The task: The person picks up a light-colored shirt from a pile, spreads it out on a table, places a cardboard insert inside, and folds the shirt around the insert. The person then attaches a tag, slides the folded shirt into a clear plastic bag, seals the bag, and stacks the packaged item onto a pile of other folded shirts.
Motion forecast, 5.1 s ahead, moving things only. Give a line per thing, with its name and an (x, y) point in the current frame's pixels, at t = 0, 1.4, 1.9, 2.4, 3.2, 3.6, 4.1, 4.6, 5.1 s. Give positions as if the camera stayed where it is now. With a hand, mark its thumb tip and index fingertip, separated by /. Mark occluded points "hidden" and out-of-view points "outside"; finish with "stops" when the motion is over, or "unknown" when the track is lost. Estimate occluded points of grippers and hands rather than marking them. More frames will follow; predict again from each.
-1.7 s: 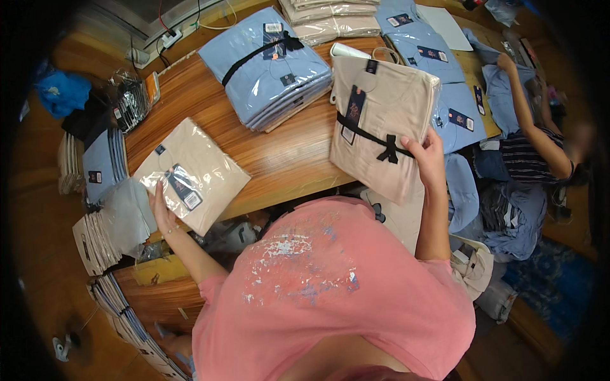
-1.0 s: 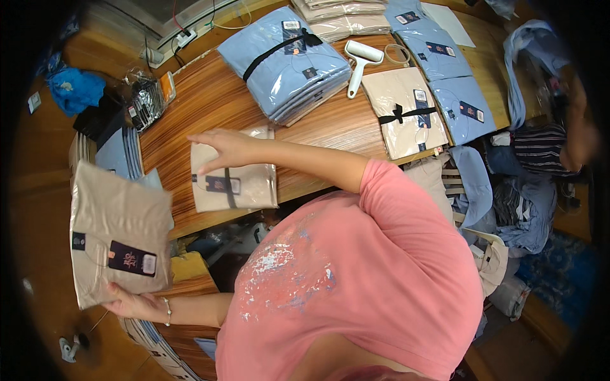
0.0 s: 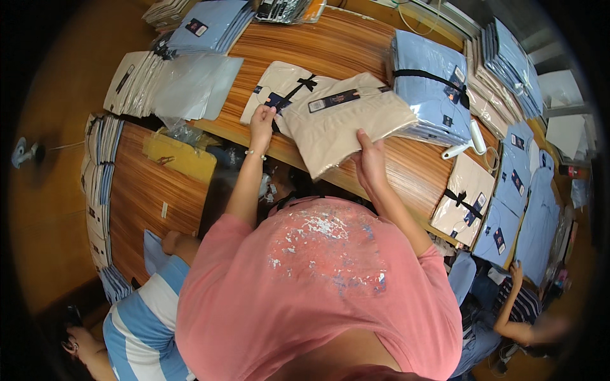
single bagged beige shirt: (346, 121) (284, 114) (276, 121) (271, 104) (493, 203) (472, 198) (477, 203) stops
bundle of beige shirts tied with black ribbon: (284, 95) (253, 136) (277, 127) (267, 99) (492, 195) (465, 200) (471, 203) stops
bundle of beige shirts tied with black ribbon: (410, 136) (410, 136) (410, 136) (410, 136) (410, 136) (410, 136) (410, 136) (410, 136) (409, 95)
stack of blue shirts tied with black ribbon: (431, 88) (431, 88) (431, 88) (431, 88) (431, 88) (431, 88) (431, 88) (390, 82) (311, 87)
left hand: (275, 108)/(274, 113) (232, 134)/(219, 138) (234, 124)/(235, 134) (230, 125)/(222, 116) (459, 173)/(470, 156) (464, 181)/(459, 171) (396, 73)/(383, 60) (342, 75)/(345, 80) (270, 80)/(258, 73)
right hand: (359, 131)/(361, 121) (289, 123)/(276, 106) (306, 110)/(317, 103) (311, 115)/(325, 88) (470, 245)/(472, 222) (463, 230)/(458, 224) (474, 193)/(480, 182) (406, 118)/(415, 118) (432, 103)/(439, 104)

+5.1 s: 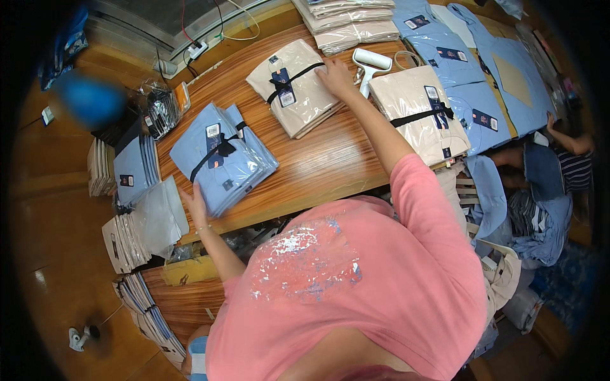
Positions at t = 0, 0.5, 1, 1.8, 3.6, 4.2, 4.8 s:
bundle of beige shirts tied with black ribbon: (295, 88) (308, 126) (357, 118) (420, 112) (446, 158) stops
stack of blue shirts tied with black ribbon: (222, 158) (223, 159) (223, 159) (223, 159) (338, 99) (441, 101) (442, 103)
left hand: (193, 181)/(185, 181) (280, 120)/(272, 117) (297, 116)/(298, 97) (402, 107)/(383, 97) (281, 116)/(272, 87) (422, 90)/(401, 77) (415, 87)/(399, 65)
right hand: (313, 76)/(321, 69) (327, 121)/(344, 105) (396, 95)/(397, 87) (449, 88)/(447, 87) (391, 74)/(380, 75) (474, 74)/(463, 73) (475, 79)/(467, 79)

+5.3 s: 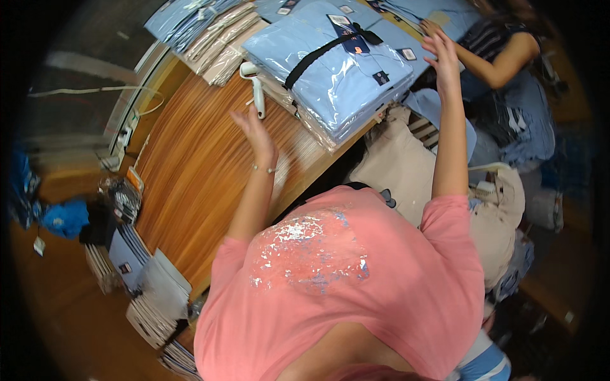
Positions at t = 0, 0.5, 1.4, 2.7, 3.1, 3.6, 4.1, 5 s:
loose beige long-sleeved shirt: (400, 167) (400, 167) (422, 178) (435, 196) (422, 194) (418, 193) (421, 193) (424, 193)
left hand: (253, 107)/(233, 112) (375, 211)/(384, 207) (434, 175)/(436, 172) (438, 168)/(437, 162) (414, 177)/(415, 172) (410, 179)/(413, 175) stops
right hand: (437, 36)/(433, 30) (400, 199)/(405, 196) (431, 177)/(428, 176) (449, 186)/(451, 186) (431, 197)/(435, 196) (426, 202)/(430, 201) stops

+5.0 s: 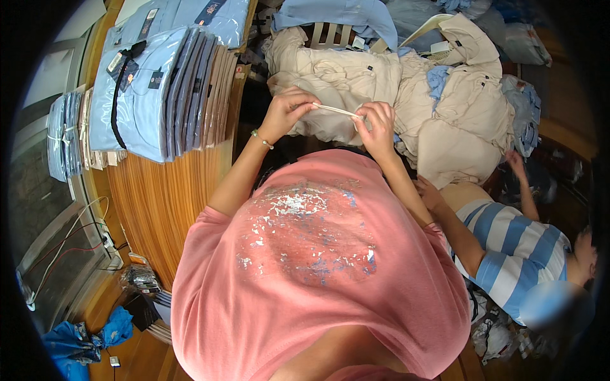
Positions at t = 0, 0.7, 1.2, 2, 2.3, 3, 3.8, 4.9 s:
loose beige long-sleeved shirt: (332, 114) (329, 106) (345, 96) (320, 153) (264, 260) (139, 269) (177, 241) (201, 229)
left hand: (314, 107)/(316, 103) (309, 136)/(304, 122) (284, 73)/(282, 65) (267, 196)/(269, 194) (200, 307)/(200, 301) (121, 309)/(115, 309) (219, 281)/(208, 287) (184, 275)/(189, 273)
right hand: (353, 119)/(358, 113) (324, 78)/(318, 76) (461, 66)/(457, 59) (390, 170)/(389, 164) (470, 194)/(456, 175) (184, 327)/(179, 313) (190, 199)/(172, 193) unknown

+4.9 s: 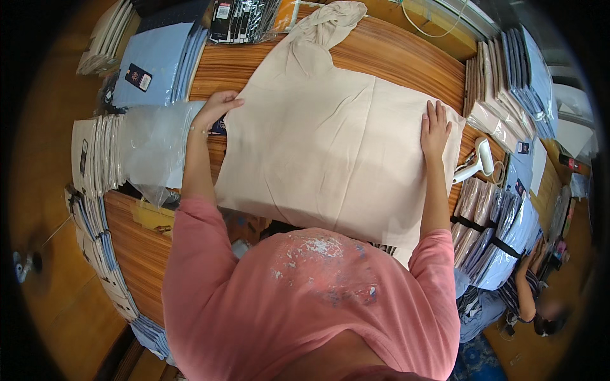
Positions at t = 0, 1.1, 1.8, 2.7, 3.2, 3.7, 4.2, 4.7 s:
loose beige long-sleeved shirt: (329, 152) (315, 147) (327, 159) (327, 159) (327, 159) (327, 159) (327, 159) (335, 145)
cardboard insert sheet: hidden hidden (228, 135) (284, 123) (282, 123) (281, 124) (277, 127) (297, 111)
left hand: (242, 93)/(242, 99) (188, 177)/(177, 169) (159, 208)/(160, 205) (260, 168)/(256, 148) (262, 169)/(258, 152) (260, 169)/(256, 152) (258, 178)/(250, 161) (270, 188)/(284, 185)

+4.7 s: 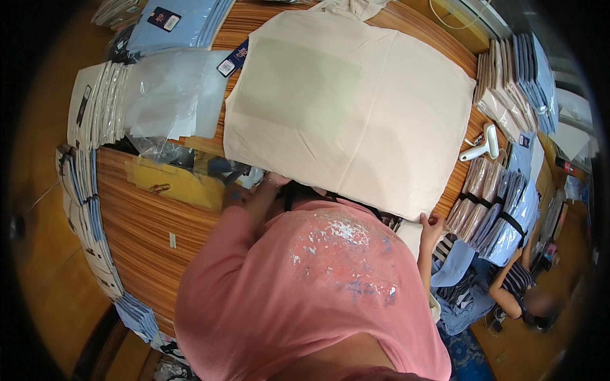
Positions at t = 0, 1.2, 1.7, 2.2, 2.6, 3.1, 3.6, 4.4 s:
loose beige long-sleeved shirt: (353, 114) (385, 97) (367, 116) (345, 109) (340, 114) (357, 117) (364, 120) (358, 143)
left hand: (278, 153)/(293, 152) (336, 79)/(334, 74) (327, 114)/(331, 107) (271, 98)/(255, 86) (270, 106)/(262, 96) (258, 112)/(277, 116) (207, 136)/(191, 134) (247, 112)/(248, 103)
right hand: (422, 214)/(430, 216) (462, 148)/(457, 141) (422, 182)/(438, 173) (315, 27)/(323, 27) outside (423, 172)/(419, 167) (426, 180)/(424, 172) (461, 199)/(463, 193)

